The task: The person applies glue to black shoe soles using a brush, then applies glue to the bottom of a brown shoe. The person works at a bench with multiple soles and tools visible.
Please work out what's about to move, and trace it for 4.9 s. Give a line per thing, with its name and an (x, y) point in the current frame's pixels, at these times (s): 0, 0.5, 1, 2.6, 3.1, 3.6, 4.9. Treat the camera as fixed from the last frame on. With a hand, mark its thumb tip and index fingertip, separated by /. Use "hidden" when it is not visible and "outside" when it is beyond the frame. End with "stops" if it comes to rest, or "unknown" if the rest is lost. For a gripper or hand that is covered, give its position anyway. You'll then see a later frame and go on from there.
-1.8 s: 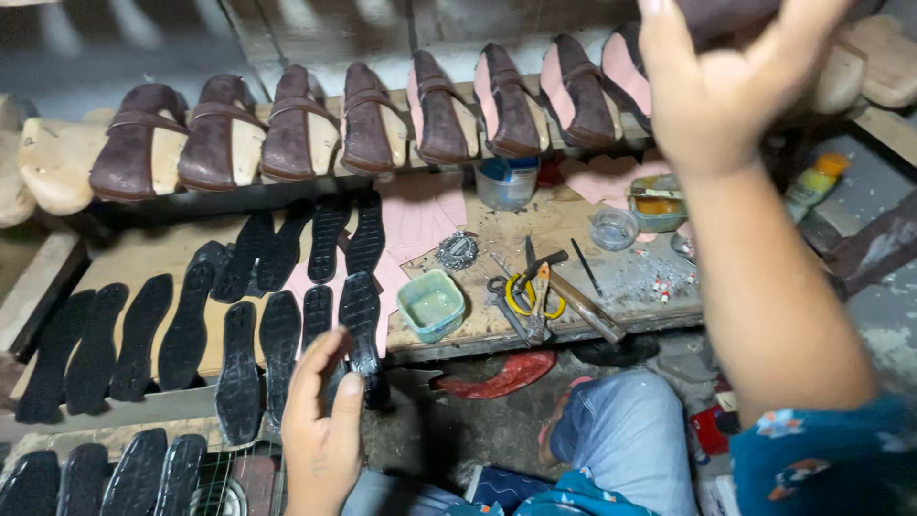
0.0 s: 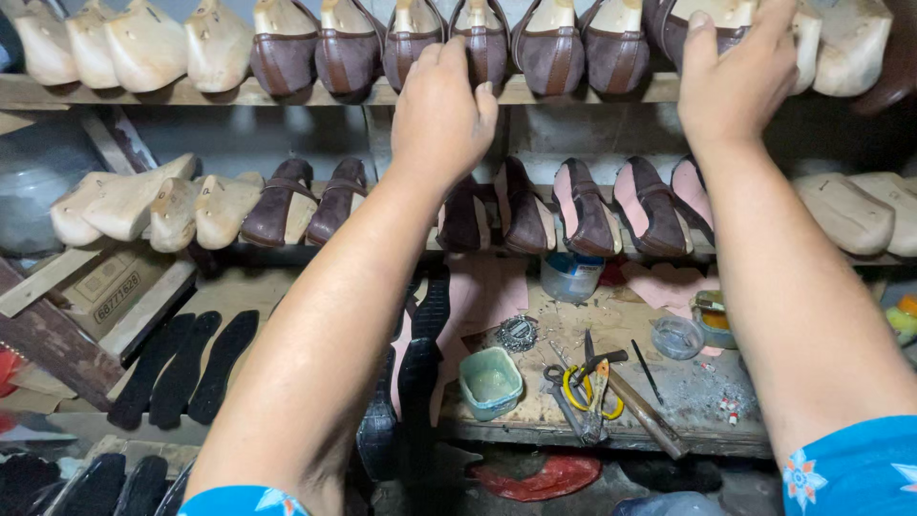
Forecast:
brown strapped shoe on wooden last: (480, 40) (483, 39) (425, 86) (619, 295) (619, 302) (596, 367) outside
glue brush with orange-tipped handle: (596, 397) (596, 397) (596, 397) hidden hidden hidden (609, 382)
left hand: (501, 66)/(471, 8) (531, 12)/(475, 10) (424, 33)/(403, 46) unknown

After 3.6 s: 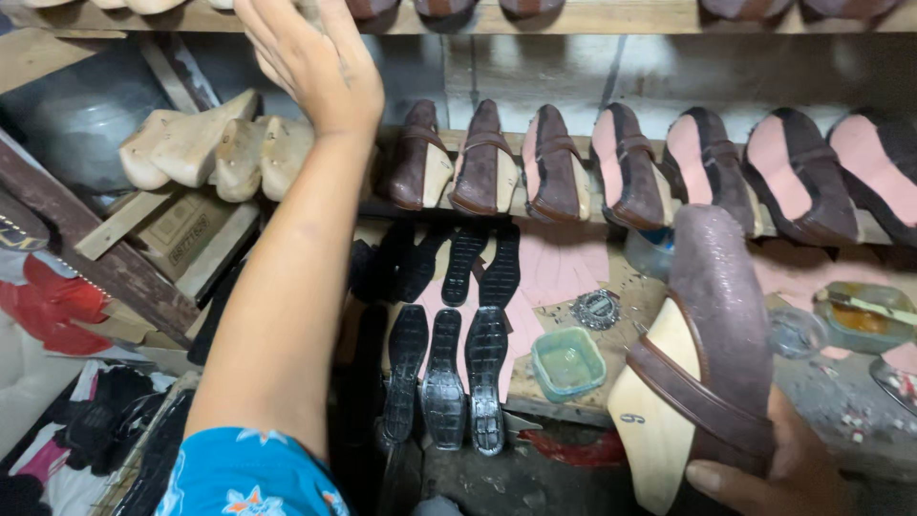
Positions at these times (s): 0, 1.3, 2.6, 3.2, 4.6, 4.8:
brown strapped shoe on wooden last: (698, 365) outside outside outside outside outside
glue brush with orange-tipped handle: hidden (705, 373) (600, 336) (655, 370) (636, 486) (631, 486)
right hand: (696, 465)/(718, 371) (668, 380)/(710, 359) (592, 339)/(600, 332) (647, 374)/(631, 375) (585, 482)/(591, 457) (583, 486)/(587, 463)

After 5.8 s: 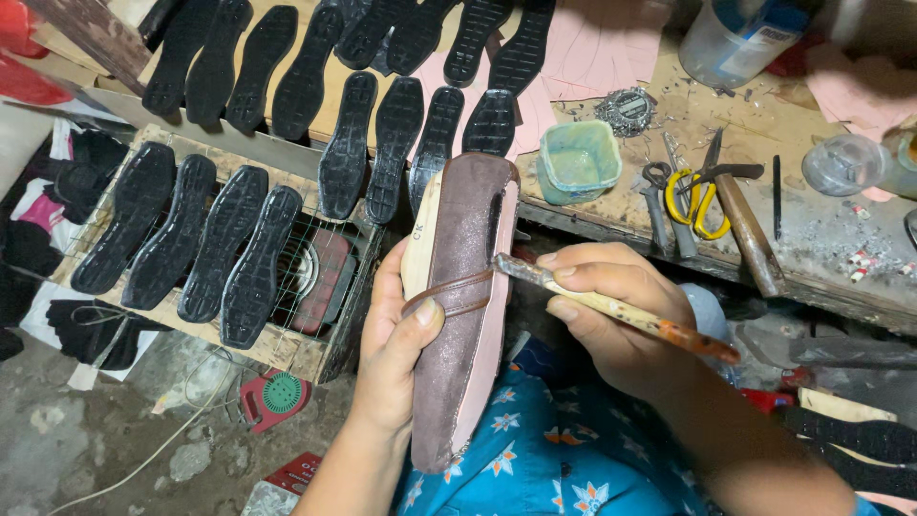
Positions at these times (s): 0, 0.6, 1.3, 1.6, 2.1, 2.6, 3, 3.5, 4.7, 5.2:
brown strapped shoe on wooden last: (458, 305) (461, 302) (465, 295) (461, 292) (456, 283) (451, 279) (462, 289) (461, 287) (447, 307) (441, 294)
glue brush with orange-tipped handle: (613, 307) (615, 305) (615, 315) (604, 323) (585, 354) (587, 358) (619, 333) (609, 342) (597, 132) (616, 141)
left hand: (433, 304)/(428, 234) (440, 306)/(429, 231) (441, 301)/(435, 230) (437, 293)/(432, 230) (432, 281)/(424, 224) (435, 288)/(414, 224) (437, 295)/(429, 225) (435, 293)/(428, 226) (409, 301)/(420, 243) (393, 288)/(424, 242)
right hand: (555, 307)/(563, 276) (562, 306)/(569, 279) (561, 309)/(568, 282) (554, 320)/(559, 292) (540, 348)/(538, 316) (539, 352)/(541, 319) (559, 326)/(564, 296) (547, 333)/(553, 303) (576, 149)/(586, 134) (603, 146)/(614, 138)

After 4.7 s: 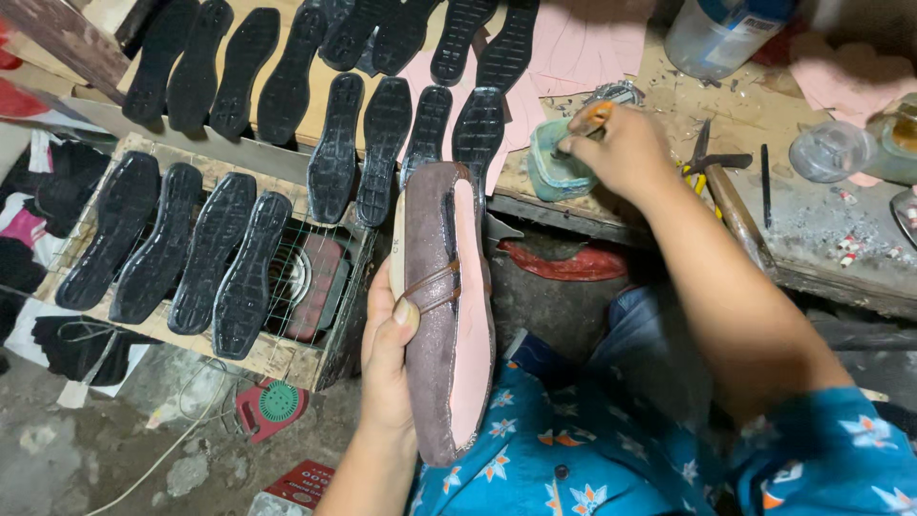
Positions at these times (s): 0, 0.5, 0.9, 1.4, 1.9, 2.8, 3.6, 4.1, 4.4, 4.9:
brown strapped shoe on wooden last: (446, 308) (438, 295) (458, 277) (466, 262) (456, 252) (458, 245) (457, 245) (447, 242) (441, 243) (438, 246)
glue brush with orange-tipped handle: (587, 126) (607, 134) (642, 193) (633, 274) (620, 287) (618, 331) (607, 290) (597, 309) (588, 316) (579, 329)
left hand: (407, 304)/(415, 245) (390, 292)/(419, 243) (425, 280)/(433, 229) (442, 276)/(435, 211) (448, 270)/(418, 207) (437, 256)/(420, 205) (448, 266)/(419, 194) (438, 261)/(408, 197) (432, 254)/(401, 200) (424, 247)/(400, 203)
right hand: (567, 144)/(577, 129) (594, 140)/(604, 132) (622, 193)/(609, 192) (594, 283)/(602, 259) (578, 292)/(591, 266) (543, 336)/(550, 299) (535, 285)/(542, 257) (523, 304)/(530, 273) (518, 314)/(524, 283) (511, 330)/(520, 293)

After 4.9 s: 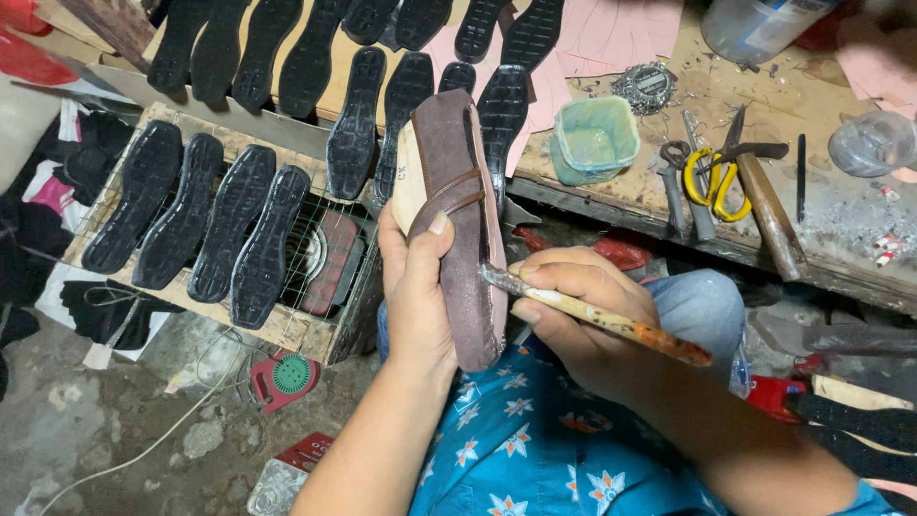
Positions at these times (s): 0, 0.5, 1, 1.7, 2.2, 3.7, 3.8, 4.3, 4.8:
brown strapped shoe on wooden last: (454, 225) (461, 232) (465, 232) (453, 230) (450, 233) (468, 233) (466, 229) (429, 210) (419, 212)
glue brush with orange-tipped handle: (595, 315) (623, 330) (599, 252) (590, 291) (584, 319) (649, 339) (629, 388) hidden hidden
left hand: (440, 225)/(418, 180) (437, 225)/(439, 191) (451, 226)/(443, 183) (440, 213)/(432, 190) (431, 213)/(427, 191) (445, 232)/(448, 185) (440, 228)/(445, 180) (385, 217)/(413, 157) (372, 220)/(404, 162)
right hand: (524, 312)/(536, 275) (542, 324)/(546, 290) (544, 248)/(541, 225) (529, 290)/(526, 262) (523, 317)/(516, 288) (568, 325)/(563, 291) (592, 351)/(590, 321) (569, 277)/(573, 255) (570, 279)/(578, 262)

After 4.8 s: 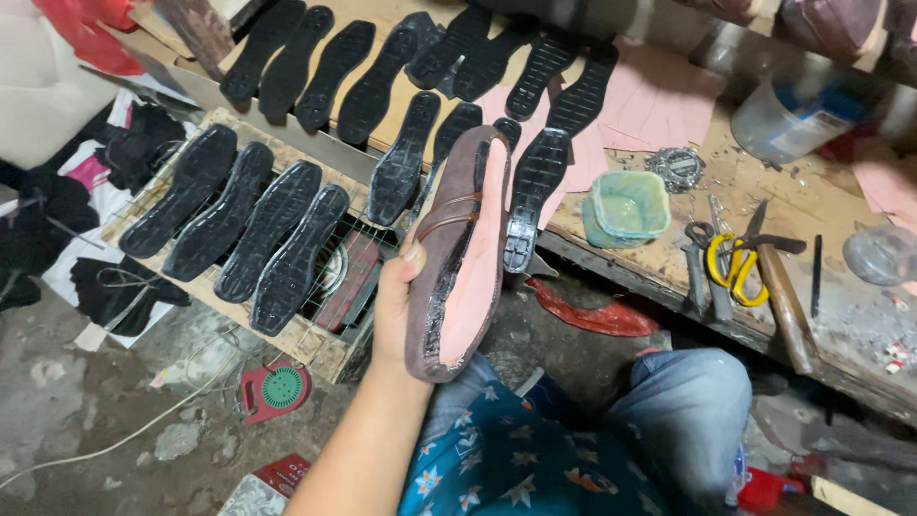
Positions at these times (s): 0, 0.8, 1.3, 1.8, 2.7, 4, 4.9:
brown strapped shoe on wooden last: (458, 251) (365, 229) (393, 280) (501, 290) stops
glue brush with orange-tipped handle: hidden (651, 184) (662, 187) (706, 279) (683, 346) (673, 377) (663, 394)
left hand: (416, 252)/(451, 202) (243, 282)/(344, 223) (447, 344)/(398, 244) (527, 328)/(480, 243) (528, 328)/(489, 256) (528, 334)/(489, 250) (520, 329)/(483, 244)
right hand: (597, 338)/(606, 323) (632, 194)/(643, 180) (648, 190)/(657, 177) (676, 288)/(675, 269) (617, 350)/(637, 325) (605, 368)/(621, 340) (598, 384)/(616, 354)

